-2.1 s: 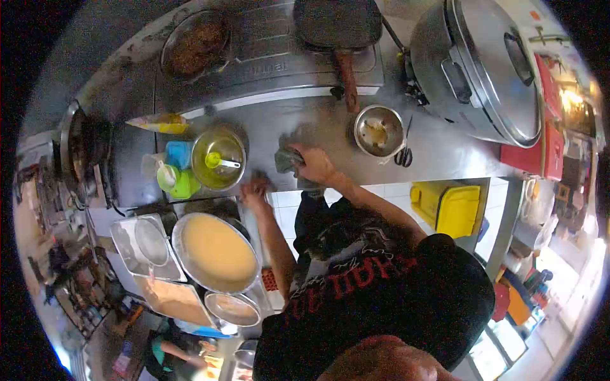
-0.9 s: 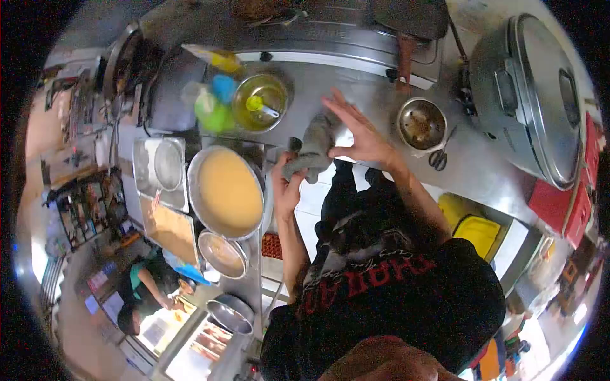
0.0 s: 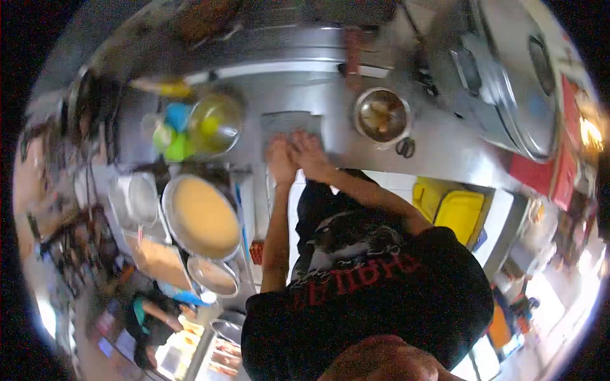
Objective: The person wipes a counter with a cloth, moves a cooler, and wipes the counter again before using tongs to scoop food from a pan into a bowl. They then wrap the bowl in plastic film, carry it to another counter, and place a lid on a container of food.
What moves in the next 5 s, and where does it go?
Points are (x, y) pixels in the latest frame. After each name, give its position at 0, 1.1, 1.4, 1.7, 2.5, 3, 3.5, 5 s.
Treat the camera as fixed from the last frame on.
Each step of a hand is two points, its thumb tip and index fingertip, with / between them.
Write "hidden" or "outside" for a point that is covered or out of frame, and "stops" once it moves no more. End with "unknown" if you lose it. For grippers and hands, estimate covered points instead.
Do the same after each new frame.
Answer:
grey cloth: (291, 129) (315, 156) (315, 156) (315, 156) (315, 156) (315, 156) hidden (312, 147)
small steel bowl: (381, 115) (281, 140) (280, 146) stops
clear plastic wrapper: (386, 144) (329, 138) (311, 137) (318, 147) (459, 238) (459, 241) (462, 226) hidden
left hand: (293, 153)/(282, 135) (244, 170)/(241, 165) (248, 161)/(244, 157) (262, 162)/(257, 156) (377, 212)/(370, 200) (411, 200)/(408, 187) (401, 223)/(396, 213) (261, 163)/(249, 155)
right hand: (303, 161)/(291, 142) (301, 130)/(306, 125) (308, 141)/(305, 122) (327, 165)/(328, 162) (467, 247)/(465, 247) (462, 246)/(461, 246) (463, 237)/(463, 235) (299, 148)/(299, 144)

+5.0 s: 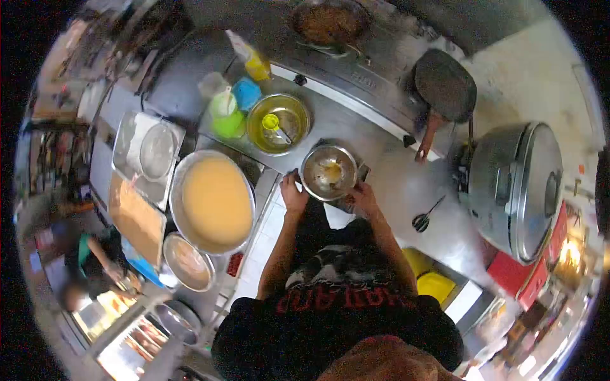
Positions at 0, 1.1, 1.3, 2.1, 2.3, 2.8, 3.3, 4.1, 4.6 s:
grey cloth: (351, 190) (303, 171) (313, 151) (315, 40) (327, 53) (329, 58) (329, 58) (314, 139) (333, 232)
small steel bowl: (329, 172) (369, 174) stops
two-handled metal wok: (330, 24) (330, 24) (330, 24) (330, 22) (331, 24) (333, 25) (335, 26) (326, 82) (338, 181)
metal tongs: (353, 50) (353, 50) (353, 50) (353, 50) (353, 50) (353, 50) (353, 50) (355, 123) (365, 199)
left hand: (304, 183)/(297, 171) (289, 192)/(292, 161) (297, 150)/(296, 125) (315, 43)/(323, 43) (320, 43)/(314, 52) (321, 49)/(319, 55) (327, 48)/(329, 53) (312, 140)/(303, 132) (331, 241)/(327, 231)
right hand: (346, 188)/(346, 184) (372, 182)/(383, 155) (330, 154)/(335, 129) (321, 52)/(322, 44) (320, 116)/(320, 114) (301, 97)/(303, 98) (356, 101)/(358, 102) (371, 144)/(377, 124) (387, 216)/(388, 208)

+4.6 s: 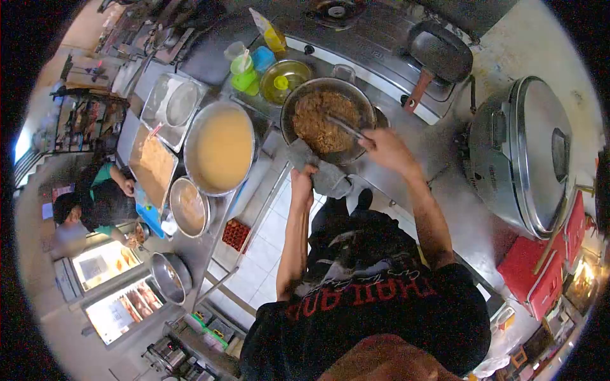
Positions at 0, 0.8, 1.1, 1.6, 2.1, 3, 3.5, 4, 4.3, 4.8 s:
grey cloth: (319, 170) (307, 171) (306, 166) (311, 168) (313, 160) (321, 157) stops
two-handled metal wok: (328, 121) (322, 134) (327, 127) (340, 128) (335, 118) (347, 116) (345, 119) (349, 120) stops
metal tongs: (347, 129) (339, 161) (348, 169) (361, 166) (359, 165) (382, 162) (384, 153) (362, 143) (357, 153) (364, 165)
left hand: (313, 169)/(310, 160) (301, 168)/(299, 163) (298, 164)/(298, 159) (304, 165)/(301, 160) (310, 158)/(301, 154) (320, 157)/(316, 154) (320, 159)/(318, 162) (322, 160)/(316, 155) stops
right hand: (366, 141)/(370, 138) (358, 176)/(358, 161) (361, 186)/(362, 171) (362, 179)/(365, 166) (370, 185)/(373, 171) (394, 183)/(395, 173) (394, 168)/(395, 156) (372, 153)/(376, 145) (364, 169)/(367, 156) (374, 188)/(375, 169)

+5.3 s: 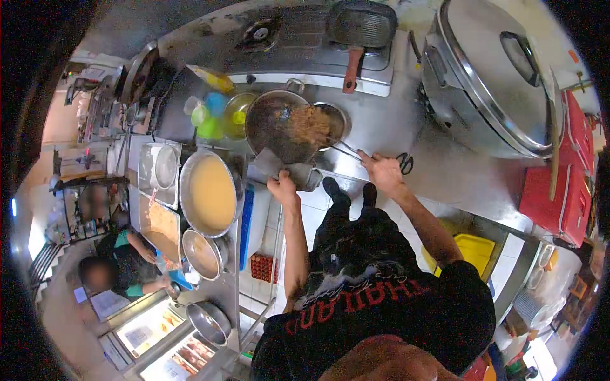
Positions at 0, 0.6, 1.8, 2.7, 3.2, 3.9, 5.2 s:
metal tongs: (345, 150) (340, 135) (340, 143) (313, 148) (294, 162) (315, 159) (326, 143)
right hand: (366, 166)/(361, 152) (350, 143)/(347, 128) (354, 152)/(349, 141) (328, 161)/(326, 150) (319, 175)/(318, 166) (329, 171)/(330, 160) (338, 165)/(340, 153)

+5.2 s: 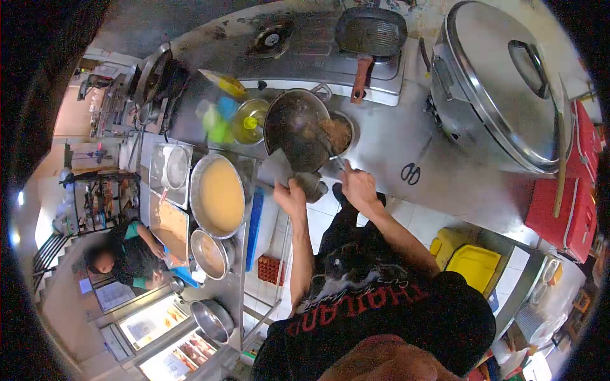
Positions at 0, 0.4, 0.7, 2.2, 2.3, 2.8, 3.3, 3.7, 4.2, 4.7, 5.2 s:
grey cloth: (290, 176) (290, 178) (288, 177) (285, 174) (284, 173) (283, 167) (285, 170) (285, 173) (284, 178) (280, 163) (259, 60)
two-handled metal wok: (297, 130) (297, 136) (290, 134) (289, 132) (288, 130) (289, 125) (293, 129) (291, 132) (284, 136) (273, 118) (257, 31)
metal tongs: (333, 152) (343, 162) (352, 145) (348, 169) (343, 176) (345, 168) (353, 158) (360, 162) (354, 168) (355, 154) (340, 136)
left hand: (291, 179)/(288, 174) (290, 183)/(286, 177) (285, 181)/(281, 175) (279, 178)/(275, 174) (279, 177)/(275, 173) (280, 171)/(274, 164) (281, 173)/(275, 166) (280, 177)/(275, 169) (278, 180)/(275, 174) (262, 161)/(258, 158) (241, 55)/(241, 54)
right hand: (343, 175)/(346, 163) (349, 168)/(352, 157) (356, 156)/(356, 142) (364, 190)/(362, 177) (365, 191)/(362, 177) (358, 182)/(358, 169) (361, 176)/(363, 162) (368, 181)/(372, 170) (368, 186)/(372, 172) (368, 179)/(373, 166) (346, 160)/(353, 153)

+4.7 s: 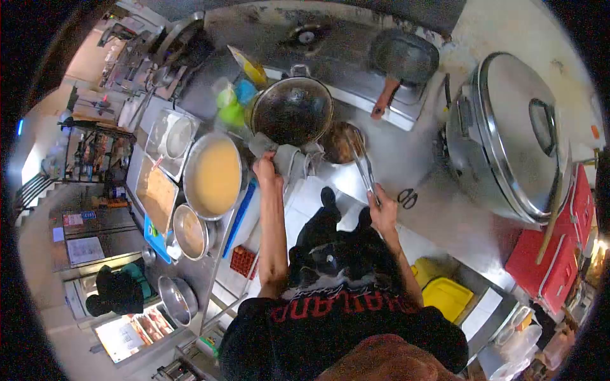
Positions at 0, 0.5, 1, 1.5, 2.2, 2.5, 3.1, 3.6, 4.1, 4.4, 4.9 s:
grey cloth: (286, 158) (289, 51) (294, 55) (287, 62) (278, 166) (289, 162) (307, 119) stops
two-handled metal wok: (293, 112) (297, 25) (306, 27) stops
metal tongs: (363, 167) (351, 146) (347, 140) (348, 152) (351, 173) (356, 178) (315, 65) (293, 43) hidden hidden hidden
yellow-green measuring scoop: (264, 112) (264, 112) (264, 112) (264, 112) (264, 112) (264, 112) (264, 112) (264, 112) (263, 111) (285, 101) (341, 140)
left hand: (271, 152)/(267, 147) (275, 44)/(275, 42) (279, 45)/(282, 44) (269, 50)/(274, 50) (267, 151)/(270, 153) (281, 154)/(281, 153) (301, 127)/(297, 122) (266, 118)/(266, 115) (274, 117)/(266, 120) (282, 115)/(277, 112) (342, 154)/(337, 153)
right hand: (369, 194)/(377, 183) (352, 171)/(359, 166) (343, 165)/(353, 161) (351, 178)/(358, 171) (357, 193)/(364, 181) (362, 199)/(369, 187) (320, 86)/(329, 78) (297, 45)/(305, 37) (318, 157)/(325, 146) (342, 177)/(351, 164) (366, 183)/(375, 173)

